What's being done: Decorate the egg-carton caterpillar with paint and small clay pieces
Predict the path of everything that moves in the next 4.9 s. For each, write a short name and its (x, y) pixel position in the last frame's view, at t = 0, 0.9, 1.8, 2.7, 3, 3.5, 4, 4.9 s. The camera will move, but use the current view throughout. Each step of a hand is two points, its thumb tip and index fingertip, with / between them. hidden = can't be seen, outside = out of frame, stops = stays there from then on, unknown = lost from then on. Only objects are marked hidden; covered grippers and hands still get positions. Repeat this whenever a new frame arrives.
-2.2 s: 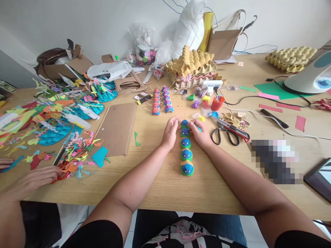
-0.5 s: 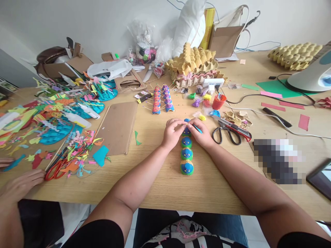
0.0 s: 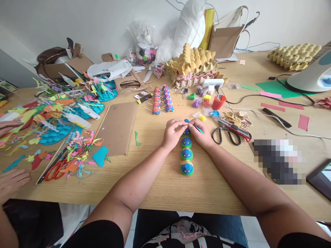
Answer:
left hand: (187, 125)/(187, 125) (184, 121)/(183, 121) (182, 120)/(181, 121) (179, 121)/(179, 125) (182, 121)/(180, 121) (186, 124)/(184, 123) stops

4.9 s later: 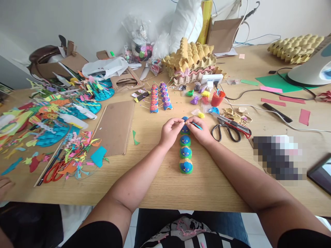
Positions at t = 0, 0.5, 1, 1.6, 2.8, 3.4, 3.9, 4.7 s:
thin blue sculpting tool: (197, 125) (196, 126) (196, 126) (200, 116) (196, 129) (201, 124) stops
right hand: (185, 123)/(186, 125) (184, 122)/(185, 125) (184, 123)/(185, 126) (200, 120)/(199, 113) (183, 123)/(185, 126) (190, 116)/(192, 124) (187, 118)/(191, 121) (192, 114)/(193, 125)

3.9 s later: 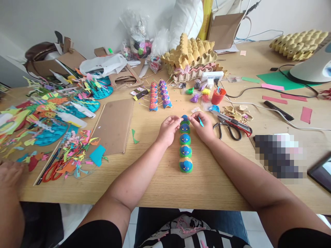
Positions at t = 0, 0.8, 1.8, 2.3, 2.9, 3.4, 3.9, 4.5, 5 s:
right hand: (187, 116)/(191, 119) (192, 112)/(193, 124) stops

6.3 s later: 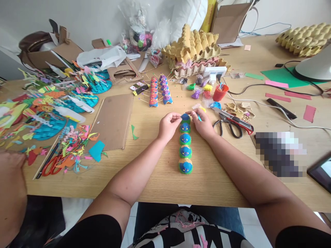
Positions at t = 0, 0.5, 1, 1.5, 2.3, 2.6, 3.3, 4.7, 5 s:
left hand: (182, 119)/(181, 116) (183, 121)/(182, 118) (183, 121)/(182, 118) (183, 121)/(182, 118) (183, 121)/(181, 120) (184, 121)/(182, 121) (178, 121)/(180, 118) (178, 113)/(176, 112) (177, 114)/(176, 112)

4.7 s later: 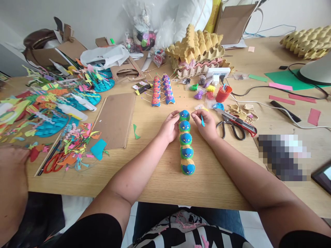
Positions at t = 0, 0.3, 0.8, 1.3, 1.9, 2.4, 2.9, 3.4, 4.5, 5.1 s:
right hand: (190, 114)/(193, 117) (190, 114)/(192, 118) (198, 110)/(196, 118) (199, 110)/(196, 116) (198, 110)/(195, 117) (198, 111)/(196, 118) (194, 112)/(196, 117) (190, 115)/(195, 119) (186, 118)/(193, 122) (187, 118)/(193, 122)

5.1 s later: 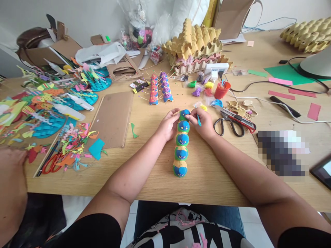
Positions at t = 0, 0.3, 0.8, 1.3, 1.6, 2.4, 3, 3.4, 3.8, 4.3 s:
thin blue sculpting tool: (199, 121) (202, 118) (208, 116) (202, 116) (201, 114) stops
right hand: (184, 115)/(192, 119) (192, 109)/(194, 117) (194, 113)/(196, 111) (188, 114)/(191, 115) stops

